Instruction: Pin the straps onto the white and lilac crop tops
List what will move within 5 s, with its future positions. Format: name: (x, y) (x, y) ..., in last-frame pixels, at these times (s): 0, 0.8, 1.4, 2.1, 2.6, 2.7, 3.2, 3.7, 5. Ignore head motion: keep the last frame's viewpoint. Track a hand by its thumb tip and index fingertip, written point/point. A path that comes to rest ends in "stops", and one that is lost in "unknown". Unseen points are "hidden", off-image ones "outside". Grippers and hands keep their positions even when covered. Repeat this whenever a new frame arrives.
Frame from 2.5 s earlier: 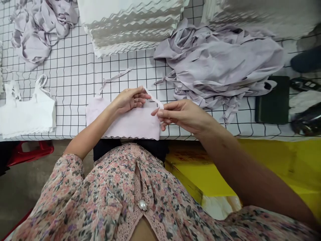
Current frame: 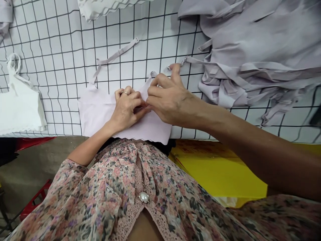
lilac crop top with thin straps: (128, 122) (127, 121) (126, 118) (127, 118) (122, 122) (119, 124) (122, 132) (120, 127) (104, 118)
left hand: (149, 106)/(143, 109) (151, 108)/(145, 110) (150, 108)/(144, 97) (99, 79)/(96, 73) (96, 76)/(97, 74) (96, 82)/(96, 81) (104, 88)/(108, 92) (101, 83)/(103, 87) (91, 89)/(95, 93)
right hand: (146, 100)/(150, 109) (146, 103)/(150, 102) unknown

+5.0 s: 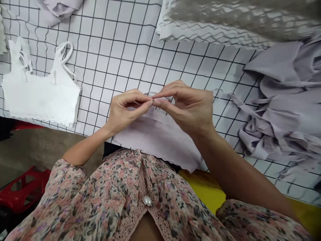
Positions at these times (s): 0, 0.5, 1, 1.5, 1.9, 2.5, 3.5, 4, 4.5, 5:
lilac crop top with thin straps: (158, 137) (163, 138) (165, 140) (165, 140) (164, 140) (164, 140) (166, 136) (165, 135) stops
left hand: (154, 104)/(152, 107) (155, 124)/(151, 123) (157, 123)/(151, 124) (155, 123)/(151, 125) (156, 124)/(150, 125) (156, 124)/(150, 125) (148, 121)/(143, 118) (148, 98)/(149, 94) (165, 67)/(158, 70) (147, 76)/(148, 70)
right hand: (151, 101)/(150, 103) (162, 117)/(161, 120) (165, 118)/(163, 125) (164, 118)/(163, 125) (162, 117)/(161, 125) (160, 117)/(160, 125) (152, 72)/(156, 80) (153, 139)/(148, 130) (143, 144)/(139, 130) (161, 142)/(160, 130)

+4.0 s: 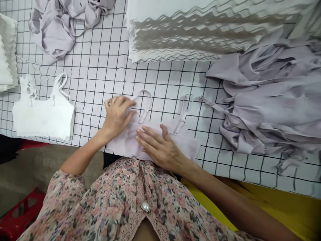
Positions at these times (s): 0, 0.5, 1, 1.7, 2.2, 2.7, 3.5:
lilac crop top with thin straps: (153, 141) (169, 156) (166, 149) (162, 155) (168, 153) (163, 160) (170, 163)
left hand: (134, 109)/(135, 106) (142, 84)/(138, 87) (130, 92)/(130, 87) (113, 112)/(111, 108) (108, 139)/(110, 139) (131, 143)/(133, 125) (135, 137)/(139, 118)
right hand: (143, 145)/(137, 137) (136, 151)/(131, 138) (151, 147)/(148, 136) (183, 134)/(187, 133) (190, 144)/(190, 152) (177, 154)/(189, 137) (164, 151)/(173, 130)

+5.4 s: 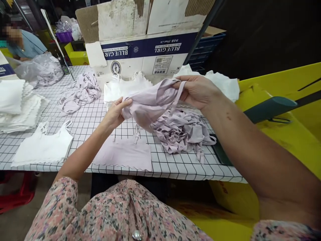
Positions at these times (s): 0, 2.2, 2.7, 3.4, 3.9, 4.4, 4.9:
lilac crop top with thin straps: (149, 102) hidden hidden (130, 109) (128, 144) (128, 155) (132, 159)

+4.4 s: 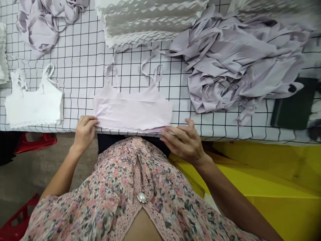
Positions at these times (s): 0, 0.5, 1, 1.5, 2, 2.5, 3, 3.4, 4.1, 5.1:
lilac crop top with thin straps: (133, 112) (136, 116) (135, 116) (136, 118) (136, 116) (134, 116) (134, 116) (134, 114) stops
left hand: (92, 123)/(99, 122) (115, 114)/(112, 103) (109, 86)/(109, 88) (110, 87)/(110, 89) (108, 85)/(110, 86) (107, 85)/(109, 86) (131, 69)/(136, 78) (131, 68)/(134, 70) (143, 71)/(139, 76) (144, 74)/(139, 78)
right hand: (163, 137)/(158, 131) (164, 128)/(163, 110) (107, 74)/(109, 80) (132, 51)/(143, 47) (114, 83)/(112, 80) (139, 60)/(145, 61) (138, 67)/(137, 72) (153, 77)/(149, 80) (140, 76)/(140, 83) (147, 71)/(150, 76)

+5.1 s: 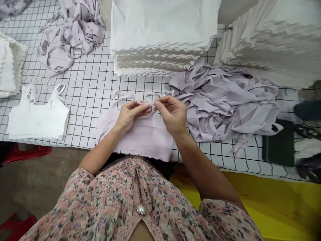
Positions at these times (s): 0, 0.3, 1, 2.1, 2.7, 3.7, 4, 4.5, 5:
left hand: (150, 103)/(145, 106) (149, 103)/(145, 105) (151, 104)/(148, 102) (151, 102)/(150, 108) (147, 104)/(144, 108) (149, 104)/(145, 108) (142, 91)/(135, 93) (121, 78)/(117, 69) (129, 87)/(128, 87)
right hand: (153, 101)/(155, 105) (151, 102)/(153, 106) (152, 101)/(154, 105) (148, 104)/(149, 105) (148, 107)/(147, 110) (151, 103)/(145, 96) (154, 106)/(147, 105) (149, 109)/(149, 111) (129, 92)/(125, 89)

